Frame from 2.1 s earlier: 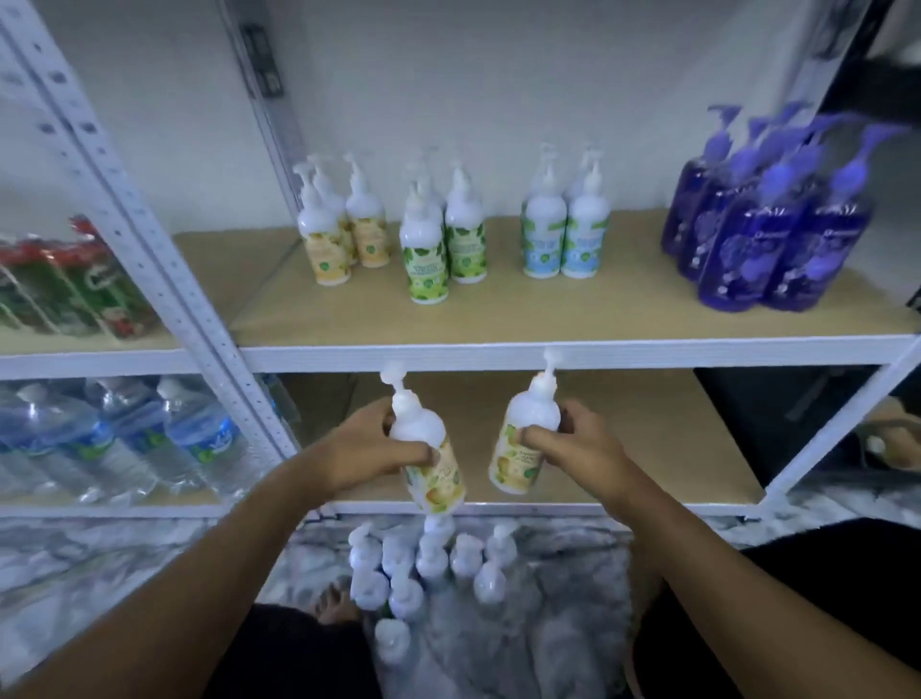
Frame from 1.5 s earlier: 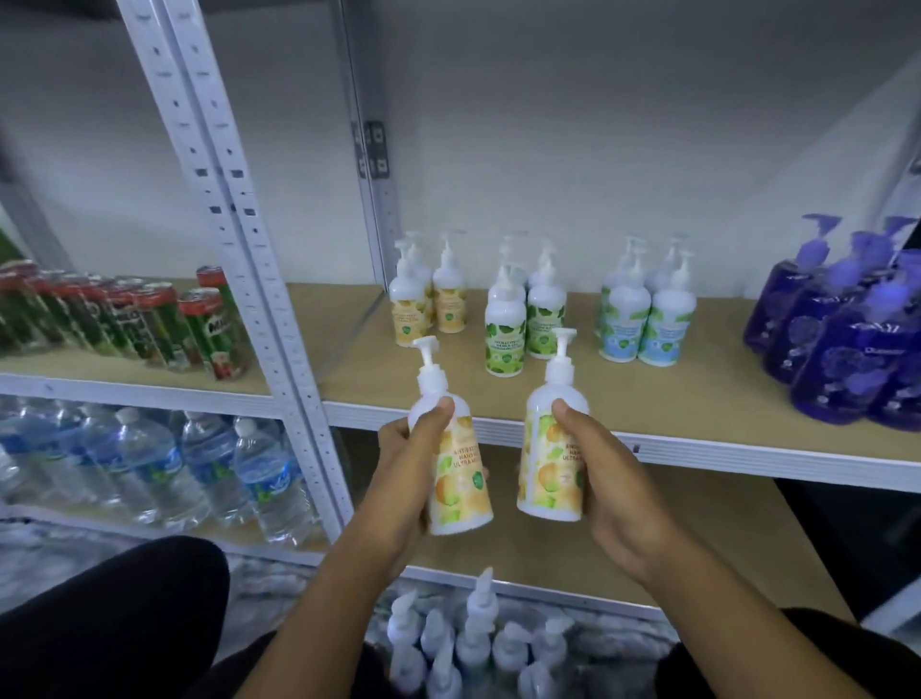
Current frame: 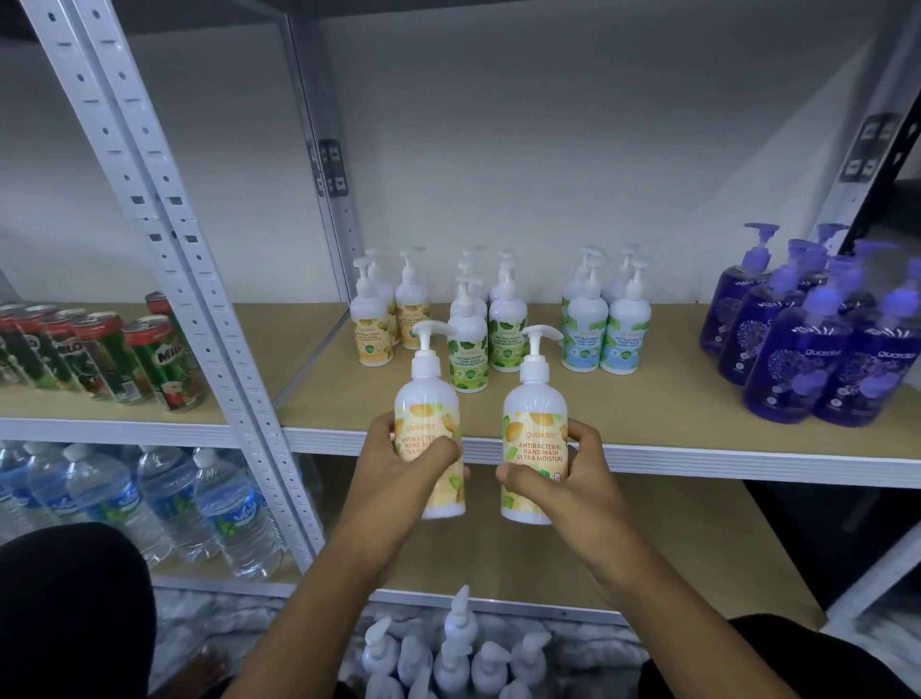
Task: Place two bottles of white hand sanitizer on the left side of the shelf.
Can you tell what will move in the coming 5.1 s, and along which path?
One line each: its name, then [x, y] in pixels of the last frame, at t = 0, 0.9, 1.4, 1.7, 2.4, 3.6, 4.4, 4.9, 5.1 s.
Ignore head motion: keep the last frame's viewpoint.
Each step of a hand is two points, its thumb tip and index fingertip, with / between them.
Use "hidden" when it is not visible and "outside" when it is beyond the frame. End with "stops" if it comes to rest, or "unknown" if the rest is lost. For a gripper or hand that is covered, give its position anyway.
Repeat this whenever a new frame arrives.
white pump bottle with orange label: [429, 441] [322, 370] [320, 378] [313, 378] [317, 380] [333, 369] [357, 340] stops
white pump bottle with orange label: [534, 444] [396, 353] [396, 354] [398, 337] [404, 324] stops
left hand: [466, 447]/[434, 417] [351, 366]/[329, 362] [350, 373]/[325, 372] [346, 372]/[320, 372] [348, 377]/[319, 378] [359, 377]/[326, 357] [377, 377]/[351, 364] stops
right hand: [497, 468]/[542, 423] [375, 374]/[411, 335] [379, 396]/[409, 355] [385, 374]/[412, 349] [392, 361]/[417, 336] [392, 407]/[408, 396] stops

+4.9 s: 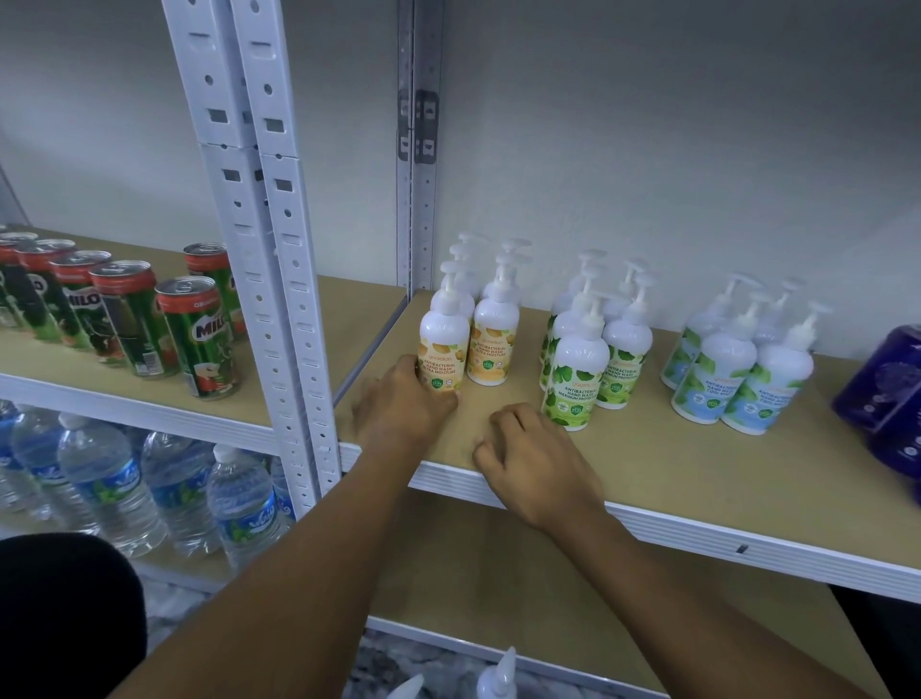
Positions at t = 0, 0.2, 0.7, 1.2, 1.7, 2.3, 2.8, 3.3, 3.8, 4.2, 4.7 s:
white pump bottle with green label: hidden hidden hidden outside outside outside outside outside [686, 599] [628, 611] [618, 586]
white pump bottle with orange label: hidden hidden hidden outside outside outside outside outside [853, 627] [803, 633] [765, 617]
left hand: [457, 386]/[426, 368] [457, 386]/[426, 372] [460, 409]/[411, 389] [543, 579]/[488, 538] outside outside outside outside/[632, 693] [749, 574]/[684, 508] [649, 548]/[631, 533] [675, 627]/[619, 559]
right hand: [485, 438]/[496, 429] [486, 437]/[496, 429] [488, 444]/[501, 427] [622, 635]/[617, 612] outside outside outside outside/[719, 661] [832, 606]/[793, 555] [797, 587]/[712, 563] [718, 638]/[699, 583]

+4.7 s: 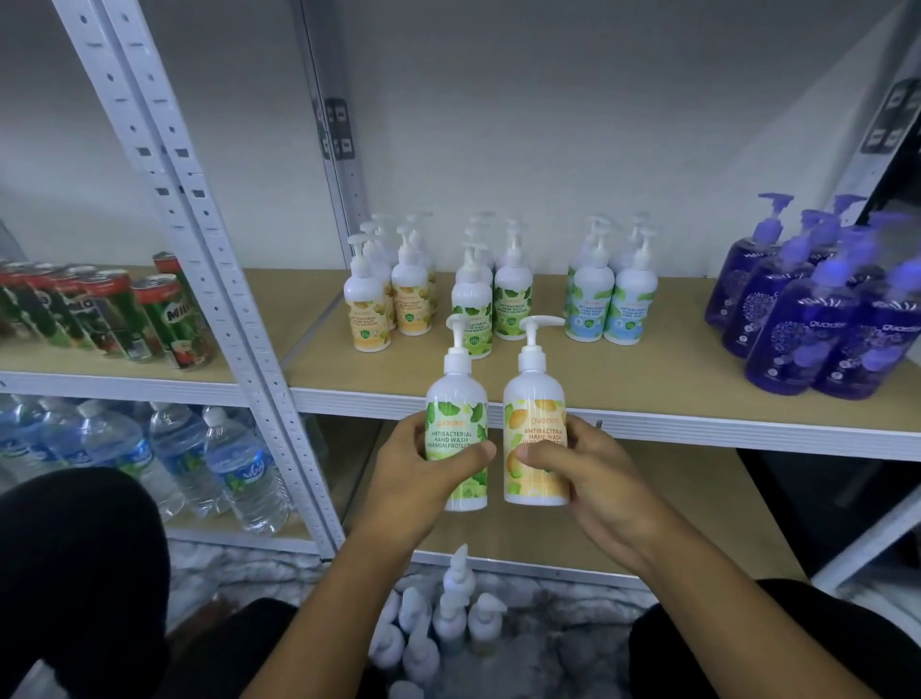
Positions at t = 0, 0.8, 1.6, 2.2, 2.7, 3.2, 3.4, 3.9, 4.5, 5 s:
white pump bottle with green label: [456, 434] [326, 353] [324, 360] [327, 360] [332, 364] [402, 345] [470, 337] [515, 334] [509, 323] [512, 316]
white pump bottle with orange label: [535, 431] [441, 341] [409, 328] [411, 312] [410, 312] [402, 314] stops
left hand: [488, 451]/[462, 420] [352, 347]/[339, 339] [344, 353]/[321, 352] [347, 355]/[322, 355] [353, 361]/[330, 359] [433, 349]/[403, 342] [494, 343]/[465, 326] [540, 347]/[507, 323] [527, 354]/[490, 348] [527, 348]/[492, 355]
right hand: [517, 454]/[517, 428] [414, 359]/[434, 327] [384, 366]/[411, 334] [391, 345]/[416, 328] [391, 347]/[415, 332] [488, 376]/[489, 367] [567, 366]/[570, 364] [581, 371]/[593, 357] stops

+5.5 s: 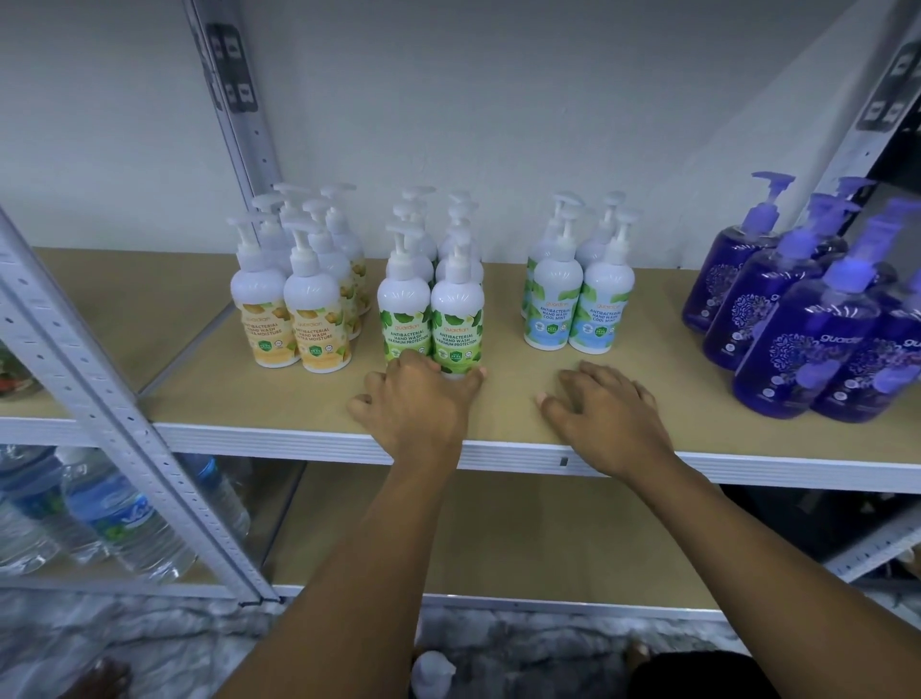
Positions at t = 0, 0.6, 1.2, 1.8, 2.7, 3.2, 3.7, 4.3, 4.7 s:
white pump bottle with blue label: hidden outside outside outside outside [373, 558] [469, 462] [494, 457] [505, 455]
white pump bottle with blue label: hidden outside outside outside outside [515, 555] [596, 462] [600, 462] [605, 459]
left hand: [481, 363]/[433, 373] [418, 546]/[385, 528] outside outside outside [387, 541]/[382, 508] [459, 419]/[485, 429] [554, 492]/[501, 435] [548, 495]/[507, 438]
right hand: [544, 393]/[560, 375] [464, 515]/[457, 509] outside outside outside [511, 552]/[517, 488] [586, 414]/[557, 424] [562, 490]/[576, 436] [563, 487]/[588, 431]

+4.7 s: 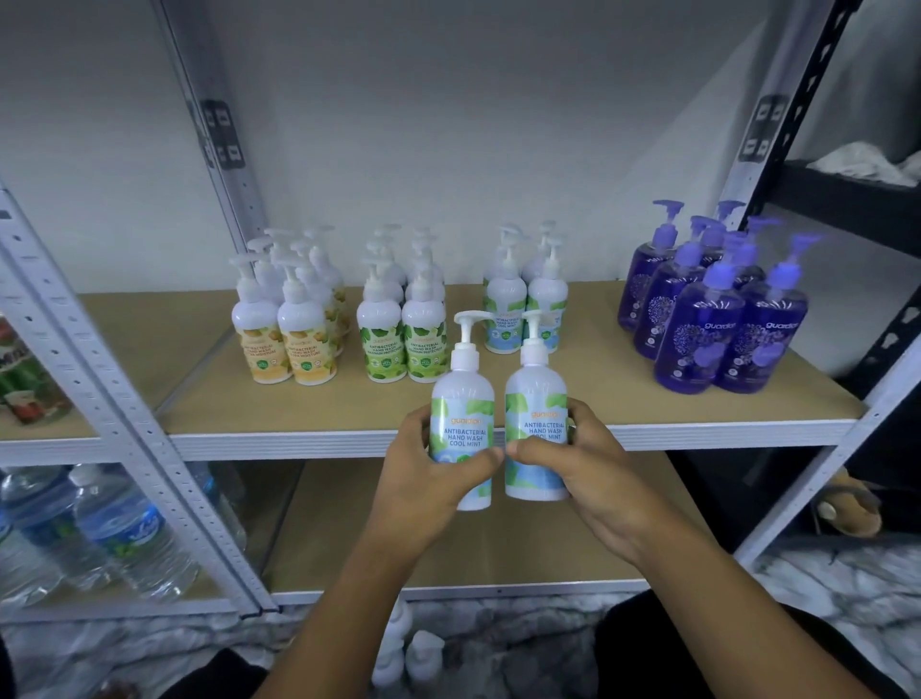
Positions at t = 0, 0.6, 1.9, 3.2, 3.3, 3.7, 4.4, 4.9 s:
white pump bottle with blue label: [462, 431] [492, 362] [491, 364] [507, 352] [514, 350] [514, 358] [510, 333] [509, 331]
white pump bottle with blue label: [535, 425] [586, 352] [556, 333] stops
left hand: [495, 456]/[464, 418] [527, 370]/[508, 363] [520, 367]/[508, 368] [533, 364]/[500, 345] [542, 370]/[508, 344] [537, 410]/[499, 363] [522, 369]/[490, 353] [521, 366]/[488, 356]
right hand: [507, 450]/[526, 408] [557, 370]/[577, 345] [538, 369]/[561, 344] [558, 377]/[587, 343] [562, 384]/[585, 356] [562, 388]/[576, 374] [561, 384]/[571, 364] [560, 385]/[570, 364]

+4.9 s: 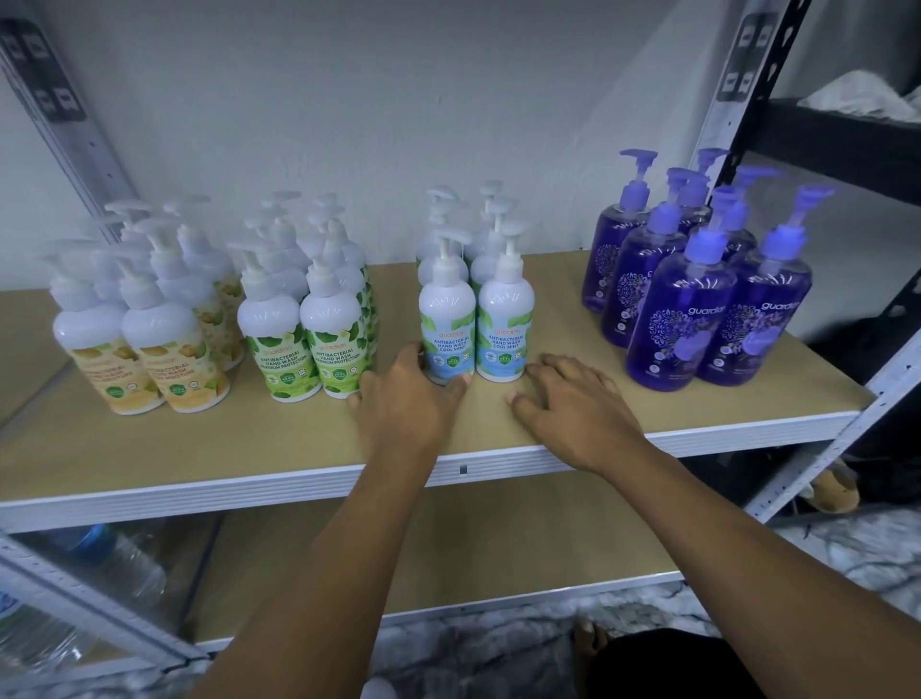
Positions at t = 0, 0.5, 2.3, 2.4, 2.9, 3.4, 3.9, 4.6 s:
white pump bottle with green label: hidden hidden outside outside outside [175, 616] [113, 655] [155, 619]
white pump bottle with orange label: hidden hidden outside outside [414, 688] [345, 551] [320, 566] [340, 565]
left hand: [465, 369]/[424, 357] [452, 410]/[411, 378] outside outside outside [197, 642]/[175, 584] [114, 619]/[167, 565] [216, 629]/[169, 603]
right hand: [513, 391]/[526, 361] [517, 402]/[532, 381] outside/[376, 694] outside/[378, 689] outside/[410, 658] [315, 574]/[336, 500] [279, 537]/[300, 521] [308, 614]/[335, 541]

